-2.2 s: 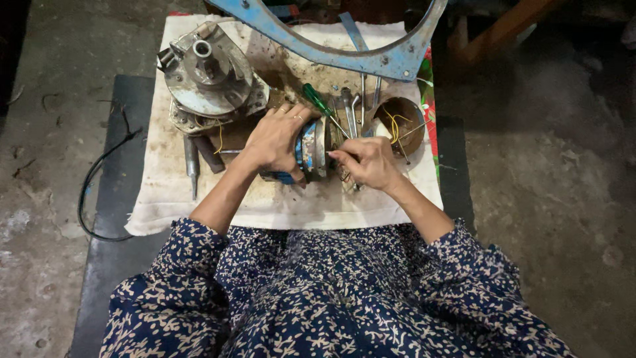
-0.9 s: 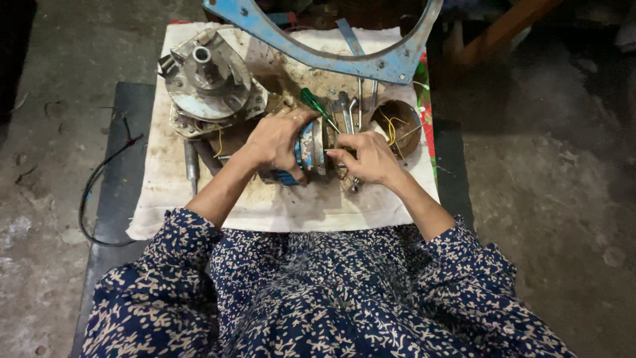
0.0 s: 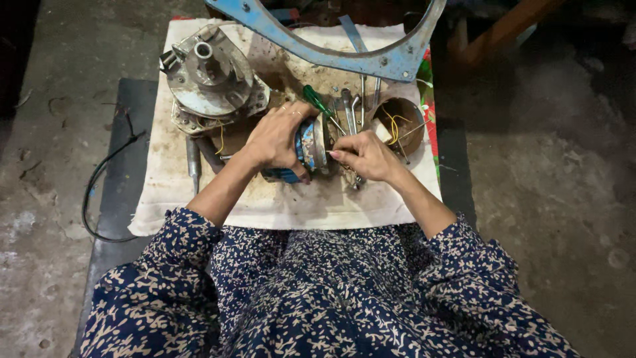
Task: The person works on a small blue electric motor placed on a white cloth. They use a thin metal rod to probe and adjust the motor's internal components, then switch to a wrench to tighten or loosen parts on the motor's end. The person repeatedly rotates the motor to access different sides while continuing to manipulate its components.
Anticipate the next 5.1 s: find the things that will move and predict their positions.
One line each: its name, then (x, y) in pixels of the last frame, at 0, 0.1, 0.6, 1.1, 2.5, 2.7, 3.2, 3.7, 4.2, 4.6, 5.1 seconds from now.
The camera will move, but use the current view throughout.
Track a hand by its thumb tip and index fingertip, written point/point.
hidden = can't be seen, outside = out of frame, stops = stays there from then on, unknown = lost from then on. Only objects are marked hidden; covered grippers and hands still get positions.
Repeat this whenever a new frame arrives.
thin metal rod: (329, 151) (329, 153) (330, 151) (330, 145) (342, 130) (342, 131) (336, 142) (336, 143) (335, 147) (330, 146) (328, 152)
right hand: (334, 158)/(339, 158) (334, 155)/(338, 155) (332, 155)/(336, 154) (336, 146)/(340, 145) (396, 70)/(373, 97) (406, 66)/(382, 92) (349, 143)/(347, 139) (351, 144)/(348, 138) (343, 145)/(341, 144) (333, 146)/(336, 142) (331, 152)/(339, 151)

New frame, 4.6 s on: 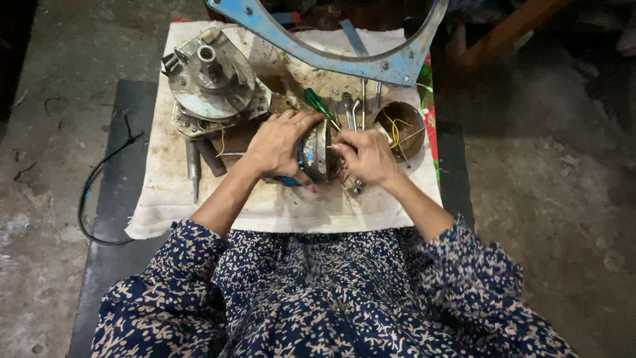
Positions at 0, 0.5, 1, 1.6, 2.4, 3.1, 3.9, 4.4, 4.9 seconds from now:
small blue electric motor: (302, 152) (302, 152) (307, 153) (313, 150) (320, 140) (322, 134) stops
thin metal rod: (331, 146) (329, 152) (338, 149) (355, 132) (352, 131) (350, 131) (352, 163) stops
left hand: (309, 188)/(319, 114) (310, 186)/(316, 114) (304, 183)/(314, 114) (330, 176)/(307, 109) (338, 118)/(282, 83) (320, 168)/(306, 91) (320, 156)/(306, 87) (323, 159)/(307, 88) (324, 162)/(307, 89)
right hand: (334, 146)/(337, 142) (332, 152)/(340, 151) (340, 148)/(350, 147) (372, 131)/(377, 128) (378, 127)/(375, 131) (355, 139)/(351, 144) (361, 181)/(362, 179) (358, 182)/(359, 182) (358, 184)/(358, 184)

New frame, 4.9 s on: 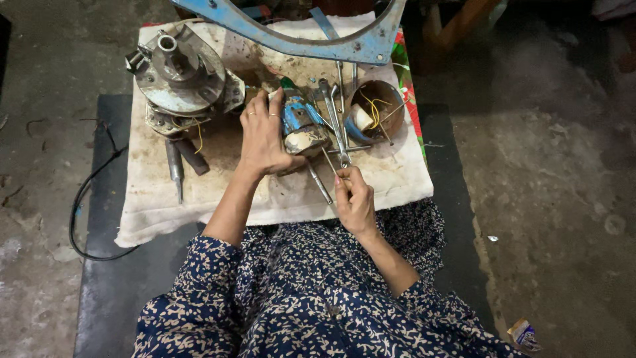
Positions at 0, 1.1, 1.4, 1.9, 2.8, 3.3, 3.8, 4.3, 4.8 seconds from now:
small blue electric motor: (301, 129) (296, 136) (293, 139) (298, 141) (297, 138) (298, 139) (299, 137) (295, 141) (295, 141)
left hand: (303, 159)/(278, 87) (293, 116)/(281, 88) (295, 108)/(278, 88) (294, 99)/(277, 96) (292, 97)/(275, 96) (291, 96)/(273, 102) (287, 94)/(273, 101) (299, 98)/(273, 106) (298, 95)/(273, 102)
right hand: (338, 178)/(339, 177) (338, 178)/(340, 175) (338, 171)/(338, 165) (332, 163)/(332, 158) (331, 155)/(335, 158) stops

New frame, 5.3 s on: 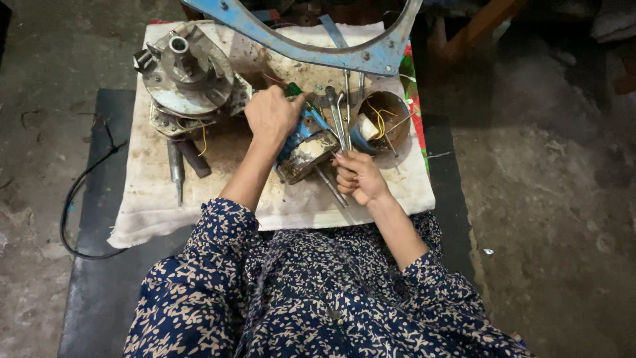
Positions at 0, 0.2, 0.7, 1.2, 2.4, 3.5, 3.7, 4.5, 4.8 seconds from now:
small blue electric motor: (302, 143) (304, 144) (302, 143) (306, 137) (296, 139) (294, 139) stops
left hand: (307, 97)/(280, 104) (305, 97)/(281, 103) (319, 105)/(299, 89) (324, 110)/(313, 94) (330, 121)/(323, 107) (336, 152)/(336, 132) (335, 158)/(344, 137) (328, 155)/(345, 133) (327, 158)/(342, 141)
right hand: (341, 157)/(340, 165) (340, 156)/(340, 165) (333, 154)/(339, 159) (295, 167)/(338, 149) (307, 180)/(340, 149) (347, 141)/(348, 132) (346, 141)/(346, 134) (349, 141)/(345, 137) (350, 146)/(344, 147)

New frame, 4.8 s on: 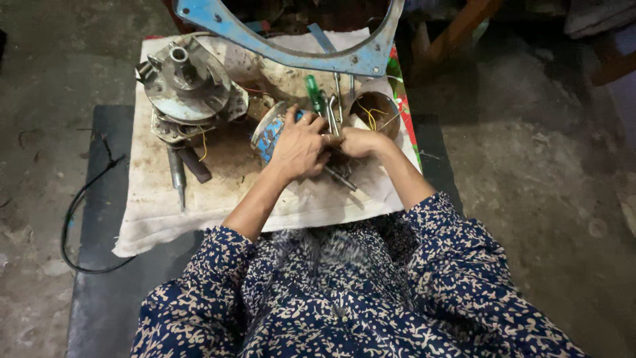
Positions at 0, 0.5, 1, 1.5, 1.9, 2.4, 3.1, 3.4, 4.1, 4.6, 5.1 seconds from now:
silver ring wrench: (331, 119) (331, 119) (336, 123) (326, 104) (360, 108) (391, 140) (400, 157) (399, 154) (397, 144) (396, 147) (387, 169)
right hand: (346, 149)/(340, 149) (338, 148)/(323, 147) (340, 139)/(349, 129) (347, 129)/(345, 117) (388, 128)/(389, 124) (420, 157)/(411, 151) (431, 164)/(420, 160) (432, 165)/(421, 161) (428, 169)/(419, 162) (433, 170)/(425, 165) (431, 176)/(424, 169)

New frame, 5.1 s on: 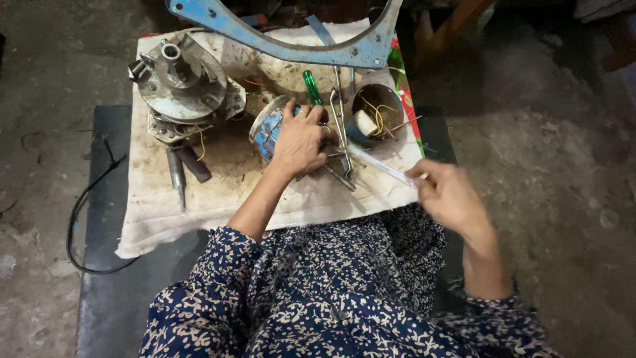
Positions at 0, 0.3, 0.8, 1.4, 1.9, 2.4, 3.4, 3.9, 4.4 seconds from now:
silver ring wrench: (383, 166) (415, 132) (387, 165) (319, 118) hidden hidden hidden hidden hidden
left hand: (321, 153)/(332, 141) (320, 152)/(331, 140) (321, 152)/(331, 141) (293, 87)/(289, 74) (276, 85)/(269, 99) stops
right hand: (430, 172)/(423, 165) (446, 160)/(441, 152) (425, 175)/(417, 171) (357, 127)/(350, 121) (340, 152)/(339, 146) (336, 147)/(335, 160) (331, 145)/(337, 159) (329, 144)/(337, 153) (330, 144)/(335, 152)

